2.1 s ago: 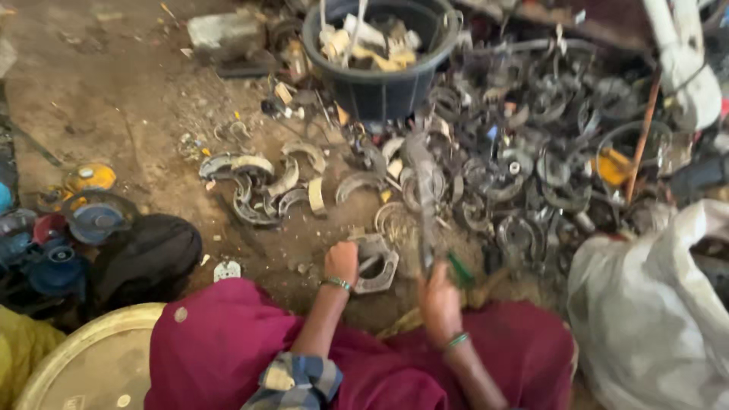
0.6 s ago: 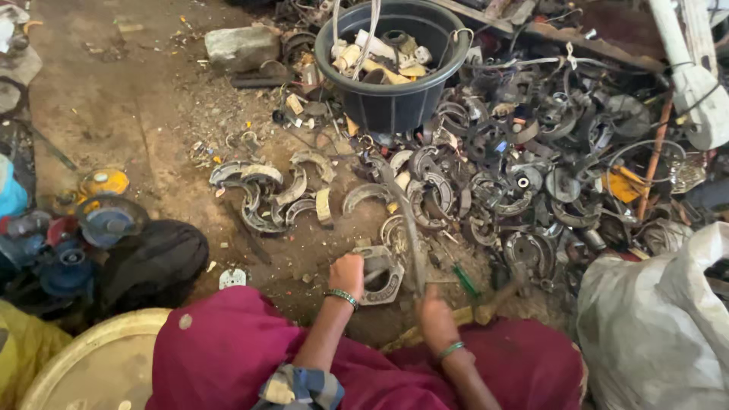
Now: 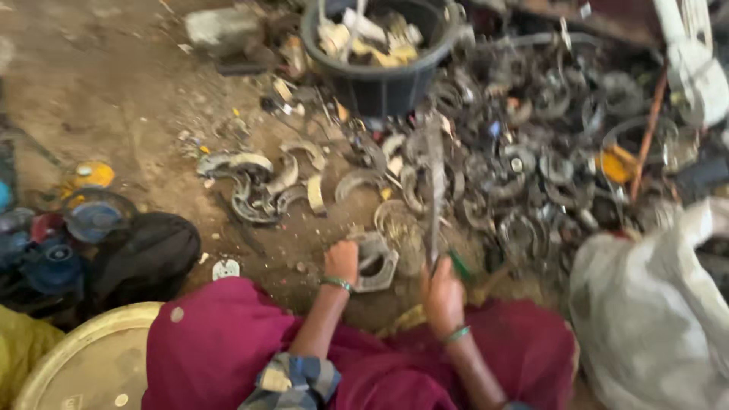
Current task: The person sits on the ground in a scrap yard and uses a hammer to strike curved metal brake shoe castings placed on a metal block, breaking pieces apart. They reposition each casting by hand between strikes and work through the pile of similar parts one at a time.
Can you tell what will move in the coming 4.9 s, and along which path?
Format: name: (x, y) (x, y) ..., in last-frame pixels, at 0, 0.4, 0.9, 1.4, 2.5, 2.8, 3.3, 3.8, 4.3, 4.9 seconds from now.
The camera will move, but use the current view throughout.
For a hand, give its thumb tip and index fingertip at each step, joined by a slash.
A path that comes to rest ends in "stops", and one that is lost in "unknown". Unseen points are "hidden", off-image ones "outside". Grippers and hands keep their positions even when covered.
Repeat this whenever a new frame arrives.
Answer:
curved machete blade: (436, 203) (398, 229) (398, 235) (397, 231) (419, 210) (462, 210) (446, 211) (419, 209) (455, 211) (472, 236)
right hand: (424, 272)/(438, 270) (408, 282)/(422, 276) (406, 282)/(419, 274) (405, 279)/(418, 271) (413, 271)/(426, 271) (418, 268)/(432, 267) (416, 267)/(430, 264) (412, 267)/(423, 266) (416, 276)/(428, 274) (418, 288)/(433, 284)

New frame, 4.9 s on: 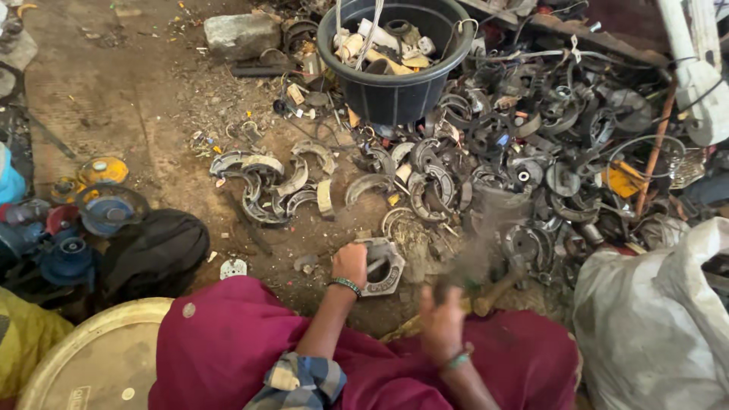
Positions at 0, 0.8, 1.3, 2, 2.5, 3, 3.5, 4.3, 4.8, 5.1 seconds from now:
curved machete blade: (478, 245) (447, 222) (434, 245) (413, 258) (412, 262) (407, 256) (394, 267) (471, 235) (483, 241) (399, 226)
curved metal brake shoe: (362, 244) (362, 244) (361, 244) (354, 226) (354, 230) (357, 238) stops
left hand: (360, 254)/(361, 258) (360, 255)/(361, 258) (358, 255)/(360, 250) (370, 236)/(358, 222) (350, 224)/(349, 224) (357, 232)/(355, 232) (356, 231)/(354, 234) (360, 234)/(359, 238) stops
right hand: (422, 296)/(438, 292) (436, 293)/(445, 286) (420, 298)/(429, 294) (400, 309)/(404, 310) (399, 311)/(405, 310) (401, 311)/(406, 302) (394, 312)/(403, 302) (422, 306)/(431, 299) (414, 302)/(425, 299) (405, 297)/(419, 293)

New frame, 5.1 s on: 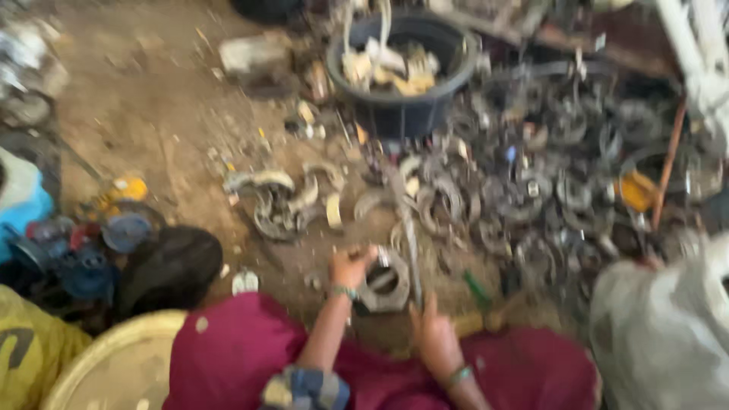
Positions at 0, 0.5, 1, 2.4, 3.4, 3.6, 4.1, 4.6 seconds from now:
curved machete blade: (409, 241) (429, 250) (408, 240) (397, 255) (398, 251) (426, 236) (450, 232) (428, 253)
right hand: (416, 313)/(430, 309) (422, 311)/(434, 307) (413, 307)/(426, 300) (412, 297)/(422, 298) (410, 314)/(414, 296) (420, 308)/(431, 302) (431, 299)/(445, 294) (422, 307)/(434, 304)

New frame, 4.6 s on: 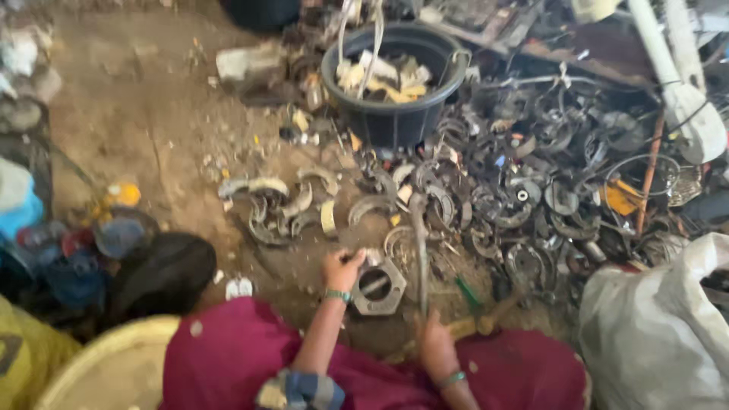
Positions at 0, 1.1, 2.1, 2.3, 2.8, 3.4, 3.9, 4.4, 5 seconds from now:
curved machete blade: (421, 260) (421, 241) (417, 252) (532, 261) (530, 256) (454, 251) (456, 237) (510, 247) (413, 247)
right hand: (416, 313)/(427, 310) (416, 316)/(427, 315) (414, 318)/(422, 310) (425, 309)/(433, 308) (427, 310)/(437, 300) (416, 306)/(418, 306) (409, 299)/(420, 297) (427, 296)/(436, 298) (406, 309)/(416, 303)

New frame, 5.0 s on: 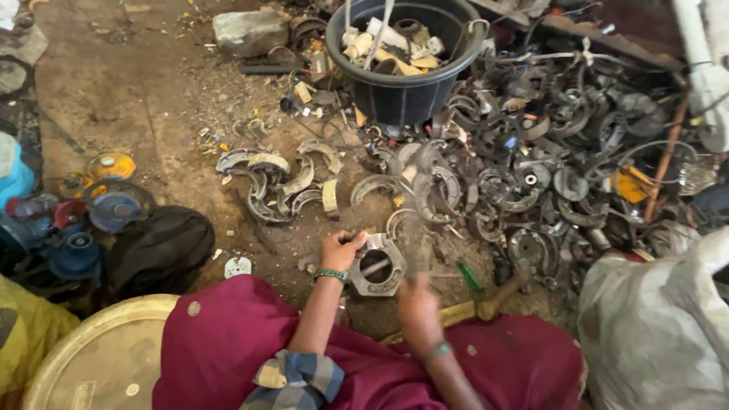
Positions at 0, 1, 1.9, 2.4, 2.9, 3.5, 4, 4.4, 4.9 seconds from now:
curved machete blade: (416, 228) (438, 226) (395, 263) (409, 248) (420, 244) (416, 238) (402, 251) (405, 250) (388, 248)
curved metal brake shoe: (360, 239) (357, 238) (348, 239) (374, 244) (373, 268) (373, 267) (373, 266) (368, 263) (357, 243)
left hand: (363, 231)/(359, 239) (358, 229)/(355, 236) (351, 231)/(348, 238) (372, 242)/(371, 241) (379, 282)/(379, 272) (379, 284)/(378, 280) (377, 281)/(377, 280) (373, 275)/(371, 277) (357, 248)/(355, 234)
right hand: (406, 289)/(417, 284) (412, 291)/(423, 288) (392, 304)/(404, 297) (397, 291)/(402, 294) (402, 292)/(404, 295) (402, 293)/(412, 293) (398, 294)/(412, 292) (400, 294)/(413, 291) (391, 297)/(402, 294)

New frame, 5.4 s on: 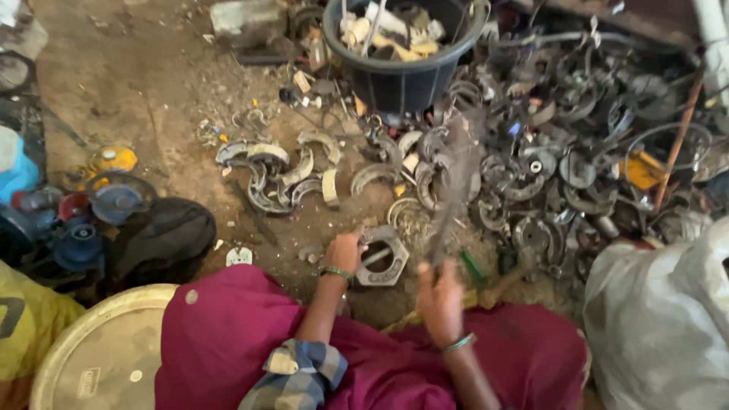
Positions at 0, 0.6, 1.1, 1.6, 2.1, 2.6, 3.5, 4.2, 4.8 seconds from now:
curved machete blade: (451, 205) (459, 202) (465, 203) (429, 229) (416, 246) (412, 245) (519, 219) (414, 247) (412, 217)
left hand: (366, 247)/(363, 230) (364, 246)/(366, 232) (364, 238)/(365, 235) (368, 250)/(364, 244) (363, 238)/(364, 240) (366, 250)/(367, 242) (369, 249)/(366, 246) stops
right hand: (424, 268)/(433, 267) (437, 275)/(446, 272) (443, 273)/(457, 271) (427, 280)/(439, 277) (421, 281)/(433, 275) (413, 279)/(426, 266) (441, 271)/(449, 270) (425, 280)/(429, 273) (418, 277)/(432, 270)

